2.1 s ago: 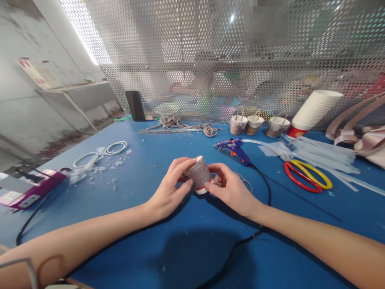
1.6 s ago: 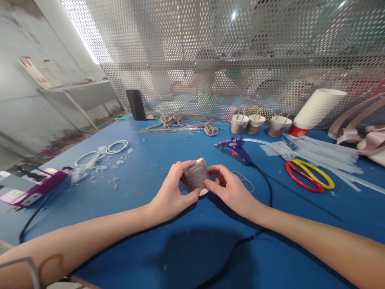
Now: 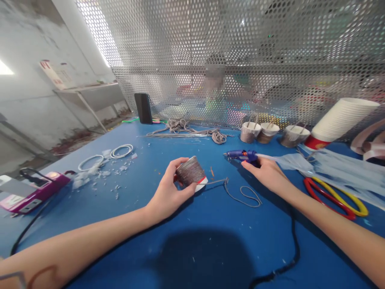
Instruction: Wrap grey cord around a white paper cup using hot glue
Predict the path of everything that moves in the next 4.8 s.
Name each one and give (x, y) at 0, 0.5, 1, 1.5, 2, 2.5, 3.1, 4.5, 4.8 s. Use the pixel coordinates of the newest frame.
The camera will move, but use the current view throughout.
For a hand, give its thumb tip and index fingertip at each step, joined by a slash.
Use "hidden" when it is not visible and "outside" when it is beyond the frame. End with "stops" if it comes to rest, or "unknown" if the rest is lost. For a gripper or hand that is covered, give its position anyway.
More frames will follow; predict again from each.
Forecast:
blue hot glue gun: (244, 157) (240, 187) (233, 195) (232, 201) (237, 194) (241, 185) (242, 180) (241, 163) (243, 166)
length of grey cord: (235, 196) (222, 194) (222, 188) (223, 183) (222, 188) (221, 193) (223, 196) (235, 205) (235, 205)
right hand: (243, 162)/(244, 162) (235, 194)/(233, 191) (230, 201)/(228, 197) (230, 205)/(228, 200) (232, 198)/(232, 196) (235, 192)/(234, 196) (236, 187)/(229, 189) (238, 169)/(235, 166) (258, 185)/(266, 182)

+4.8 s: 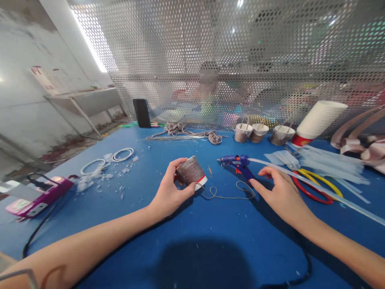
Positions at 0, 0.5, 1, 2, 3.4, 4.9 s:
paper cup wrapped in grey cord: (191, 173) (202, 183) (200, 194) (199, 197) stops
length of grey cord: (232, 197) (249, 193) (252, 201) (252, 200) (254, 199) (254, 198)
left hand: (194, 182)/(189, 161) (202, 199)/(206, 178) (197, 206)/(200, 179) (203, 212)/(201, 183) (201, 213)/(201, 184) (204, 214)/(198, 186)
right hand: (252, 178)/(258, 176) (207, 205)/(210, 190) (212, 204)/(213, 208) (210, 214)/(210, 218) (217, 214)/(214, 220) (213, 216)/(214, 222)

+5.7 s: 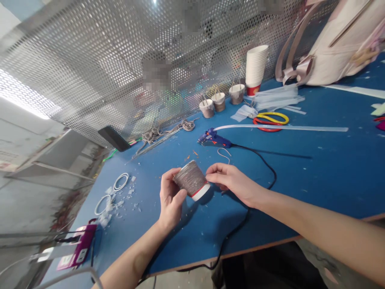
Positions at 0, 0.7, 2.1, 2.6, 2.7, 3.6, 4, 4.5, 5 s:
paper cup wrapped in grey cord: (192, 180) (196, 172) (194, 178) (195, 177) (196, 178) (195, 177) (200, 177) (206, 171) (208, 171)
left hand: (183, 189)/(178, 172) (198, 188)/(185, 169) (197, 190)/(190, 176) (197, 188)/(192, 167) (199, 189)/(193, 166) (189, 182)/(188, 168) (190, 182)/(191, 167) (162, 164)/(166, 169) (152, 168)/(152, 177)
right hand: (205, 178)/(208, 177) (203, 189)/(201, 166) (208, 181)/(208, 186) (206, 183)/(209, 186) (207, 182)/(210, 186) (208, 179)/(209, 184) (200, 195)/(202, 161) (205, 183)/(205, 156) (206, 181)/(210, 158)

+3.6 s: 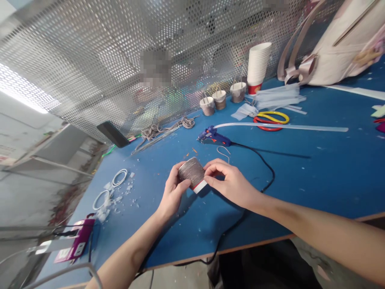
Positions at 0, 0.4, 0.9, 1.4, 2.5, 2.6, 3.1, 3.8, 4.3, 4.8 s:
paper cup wrapped in grey cord: (193, 174) (198, 175) (204, 169) (207, 169) (205, 177) (206, 176) (208, 174) (194, 171) (190, 166) (185, 167)
blue hot glue gun: (213, 135) (213, 135) (213, 135) (213, 135) (213, 135) (213, 135) (213, 135) (213, 135) (212, 135) (222, 137)
length of grey cord: (226, 155) (226, 156) (223, 152) hidden (216, 159) (218, 158) (220, 157) (226, 168) (227, 174) (228, 176)
left hand: (187, 179)/(187, 165) (188, 179)/(189, 164) (161, 161)/(165, 165) (151, 165)/(150, 173) (142, 182)/(151, 176) (168, 184)/(171, 169) (213, 186)/(209, 159) (206, 179)/(192, 176) (201, 174)/(193, 172) (196, 173)/(189, 171)
right hand: (207, 177)/(207, 181) (198, 192)/(201, 159) (204, 181)/(205, 154) (205, 178)/(209, 155) (203, 188)/(206, 161) (203, 189)/(206, 161) (209, 194)/(206, 158) (231, 203)/(219, 196) (221, 142)/(220, 133) (220, 146)/(221, 145)

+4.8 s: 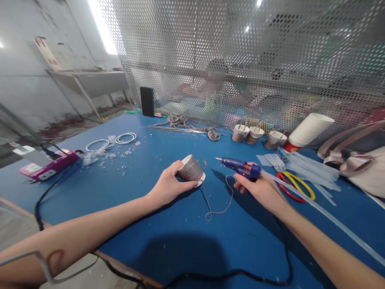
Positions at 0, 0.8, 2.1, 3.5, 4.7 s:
paper cup wrapped in grey cord: (191, 170) (195, 173) (196, 173) (197, 174) (197, 178)
blue hot glue gun: (243, 168) (233, 201) (237, 202) (239, 199) hidden
left hand: (197, 182)/(191, 177) (201, 186)/(196, 181) (202, 188)/(197, 180) (202, 188)/(196, 180) (199, 195)/(198, 182)
right hand: (235, 174)/(235, 174) (224, 203)/(232, 213) (226, 204)/(236, 215) (228, 202)/(237, 213) unknown

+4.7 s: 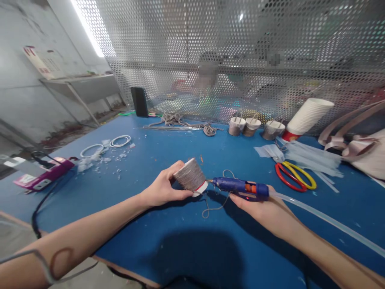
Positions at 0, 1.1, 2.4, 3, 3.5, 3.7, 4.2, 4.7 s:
paper cup wrapped in grey cord: (191, 177) (191, 176) (186, 173) (187, 176) (191, 181) (191, 184) (192, 191) (192, 193)
blue hot glue gun: hidden (234, 202) (238, 159) stops
length of grey cord: (219, 208) (214, 210) (220, 205) (223, 206) (232, 184) stops
left hand: (194, 193)/(193, 180) (195, 193)/(194, 179) (188, 186)/(181, 178) (190, 189)/(181, 183) (193, 195)/(183, 188) (193, 197)/(185, 190) (195, 205)/(186, 193) (194, 207)/(186, 196)

